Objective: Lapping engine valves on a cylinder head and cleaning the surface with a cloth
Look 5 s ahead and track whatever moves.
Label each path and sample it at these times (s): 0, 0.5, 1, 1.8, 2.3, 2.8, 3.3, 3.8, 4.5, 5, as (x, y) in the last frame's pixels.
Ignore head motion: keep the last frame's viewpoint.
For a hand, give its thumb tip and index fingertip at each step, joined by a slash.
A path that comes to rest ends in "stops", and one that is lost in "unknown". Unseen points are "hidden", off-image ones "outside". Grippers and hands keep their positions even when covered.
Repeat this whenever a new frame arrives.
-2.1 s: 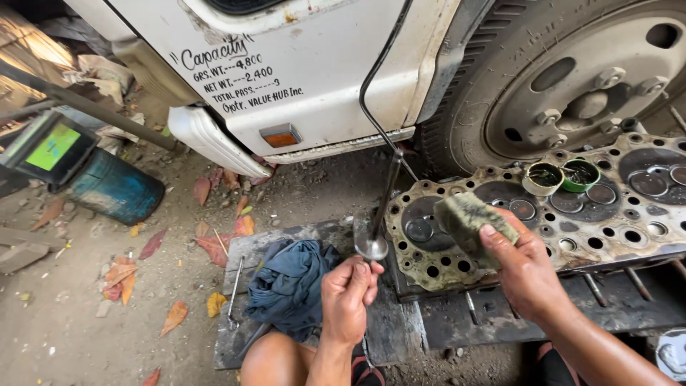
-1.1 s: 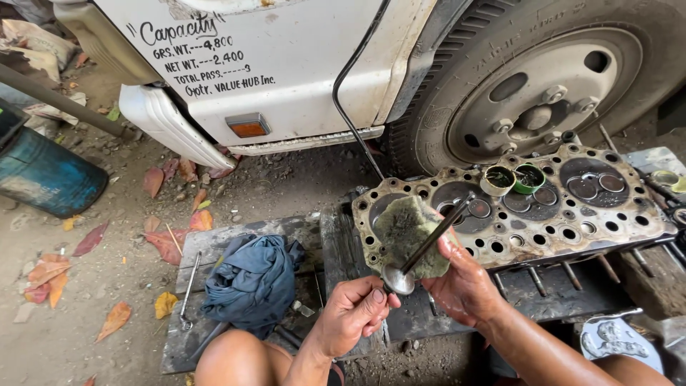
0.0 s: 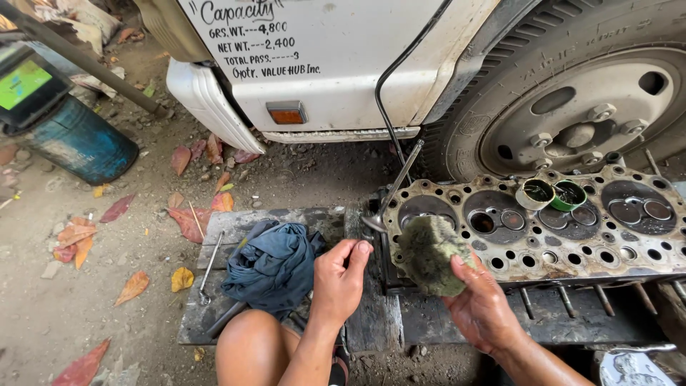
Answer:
engine valve with black lapping stick attached: (376, 222) (404, 282) (425, 291) (436, 281) (410, 249) (376, 238) (383, 263) (370, 252) (367, 258) (402, 271)
dirty green scouring sponge: (435, 255) (453, 277) (439, 251) (429, 251) (431, 254) (440, 251) (445, 254) hidden hidden outside
left hand: (367, 247)/(373, 251) (386, 290)/(401, 300) (405, 295)/(415, 317) (418, 297)/(425, 323) (395, 270)/(402, 292) (377, 263)/(384, 266) (390, 279)/(390, 270) (375, 268)/(386, 265) (374, 282)/(382, 284) (405, 294)/(416, 293)
right hand: (454, 262)/(439, 240) (475, 285)/(444, 260) (465, 255)/(442, 232) (460, 259)/(434, 248) (458, 257)/(435, 252) (472, 249)/(450, 246) (469, 251)/(453, 232) (606, 281)/(628, 263) outside (684, 252)/(680, 244)

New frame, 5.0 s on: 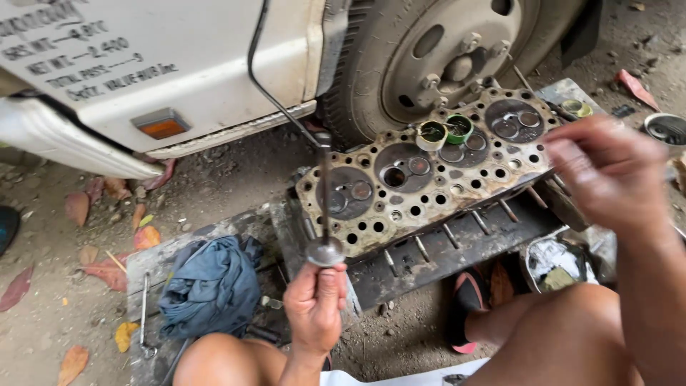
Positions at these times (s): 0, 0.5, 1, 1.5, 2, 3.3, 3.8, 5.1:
engine valve with black lapping stick attached: (326, 250) (337, 262) (338, 264) (334, 261) (333, 261) (351, 284) (348, 249) (352, 265)
left hand: (334, 271)/(346, 266) (342, 277)/(342, 264) (344, 270)/(347, 255) (346, 270)/(357, 264) (345, 276)/(361, 273) (360, 294)/(375, 296) (350, 271)/(354, 268) (344, 288)/(354, 280)
right hand: (554, 147)/(550, 141) (354, 283)/(358, 267) (362, 274)/(355, 267) (361, 267)/(362, 277) (357, 256)/(363, 277) (369, 278)/(367, 271) (376, 244)/(364, 224) (364, 257)/(363, 250)

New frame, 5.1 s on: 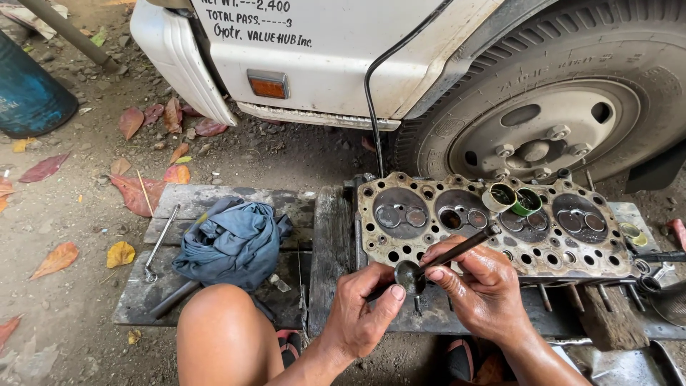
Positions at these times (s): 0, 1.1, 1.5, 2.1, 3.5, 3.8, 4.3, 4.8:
engine valve with black lapping stick attached: (411, 276) (562, 228) (572, 221) (578, 218) (580, 216) (578, 218) stops
thin paste applicator stick: (516, 195) (516, 195) hidden hidden hidden (498, 201) (491, 198) (497, 196)
left hand: (399, 292)/(402, 291) (463, 283)/(458, 290) (489, 207)/(485, 196) (475, 187)/(482, 189) (476, 191)/(481, 194) (485, 194)/(480, 196) (481, 191)/(479, 200) (487, 188)/(488, 205)
right hand: (425, 273)/(427, 266) (584, 206)/(576, 199) (596, 190)/(585, 187) (596, 187)/(585, 185) (599, 187)/(589, 184) (601, 187)/(591, 184) (598, 189)/(587, 186) (597, 188)/(585, 185)

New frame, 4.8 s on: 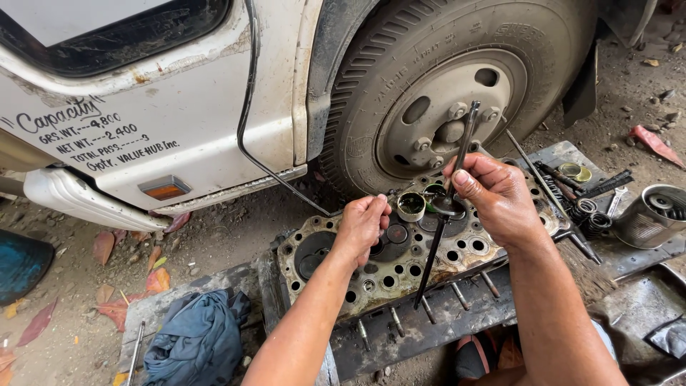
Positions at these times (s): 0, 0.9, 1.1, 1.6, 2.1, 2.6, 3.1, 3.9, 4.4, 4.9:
engine valve with black lapping stick attached: (446, 206) (418, 245) (415, 249) (420, 251) (418, 249) (414, 251) (409, 251) (406, 250) stops
thin paste applicator stick: (394, 202) (383, 270) (384, 273) (389, 275) (385, 272) (377, 267) (379, 273) (373, 267) stops
left hand: (382, 198)/(389, 213) (370, 278)/(369, 285) (374, 279)/(368, 292) (377, 281)/(371, 291) (372, 279)/(368, 287) (362, 276)/(362, 287) (369, 280)/(366, 292) (361, 277)/(360, 281) (359, 275)/(358, 278) (366, 280)/(364, 281)
right hand: (453, 173)/(446, 172) (423, 219)/(410, 217) (417, 226)/(406, 223) (421, 228)/(408, 225) (422, 223)/(407, 221) (416, 223)/(400, 219) (411, 222)/(394, 217) (410, 221)/(395, 217) (412, 218)/(400, 219) (413, 219)/(400, 220)

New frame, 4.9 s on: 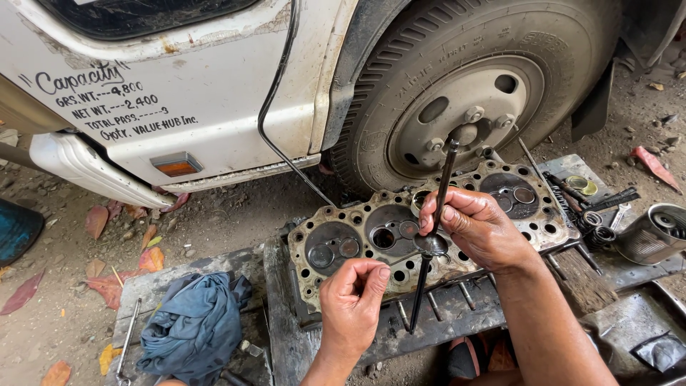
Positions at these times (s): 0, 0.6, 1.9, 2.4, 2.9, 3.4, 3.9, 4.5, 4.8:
engine valve with black lapping stick attached: (431, 243) (432, 243) (429, 246) (430, 246) (481, 243) (497, 234) (489, 233) (479, 230) (479, 229)
thin paste applicator stick: (404, 259) (405, 259) (413, 271) (408, 267) (412, 208) stops
left hand: (389, 272)/(387, 273) (390, 274)/(387, 276) (399, 289)/(393, 291) (394, 287)/(386, 288) (398, 212)/(399, 213) (415, 209)/(416, 210) (405, 201)/(402, 206) (399, 198)/(407, 216) (399, 196)/(409, 215)
right hand: (444, 214)/(429, 214) (446, 210)/(431, 210) (441, 219)/(437, 213) (441, 224)/(436, 216) (496, 216)/(487, 207) (516, 204)/(506, 196) (505, 205)/(496, 195) (492, 205)/(486, 195) (490, 201)/(485, 191)

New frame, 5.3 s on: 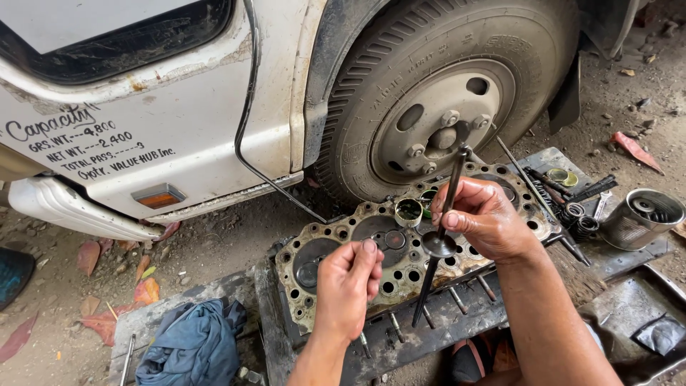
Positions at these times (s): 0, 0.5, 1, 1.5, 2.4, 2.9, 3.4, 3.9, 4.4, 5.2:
engine valve with black lapping stick attached: (438, 243) (424, 254) (425, 254) (424, 256) (417, 257) (416, 258) (413, 258) (413, 258) stops
thin paste applicator stick: (390, 240) (399, 274) (401, 275) (395, 271) (401, 282) (393, 279) (389, 277) (389, 277) (390, 281) (382, 275)
left hand: (374, 248)/(381, 263) (378, 284)/(388, 298) (383, 286)/(392, 298) (375, 280)/(386, 293) (385, 293)/(391, 304) (374, 290)/(381, 300) (371, 290)/(377, 299) (374, 290)/(373, 298) (378, 294)/(371, 302) (370, 291)/(365, 299)
right hand: (447, 222)/(442, 208) (423, 232)/(427, 219) (425, 232)/(428, 217) (428, 230)/(427, 216) (419, 235)/(423, 220) (419, 234)/(423, 220) (420, 231)/(418, 218) (421, 230)/(417, 219) (420, 230)/(414, 218) (416, 231)/(411, 225)

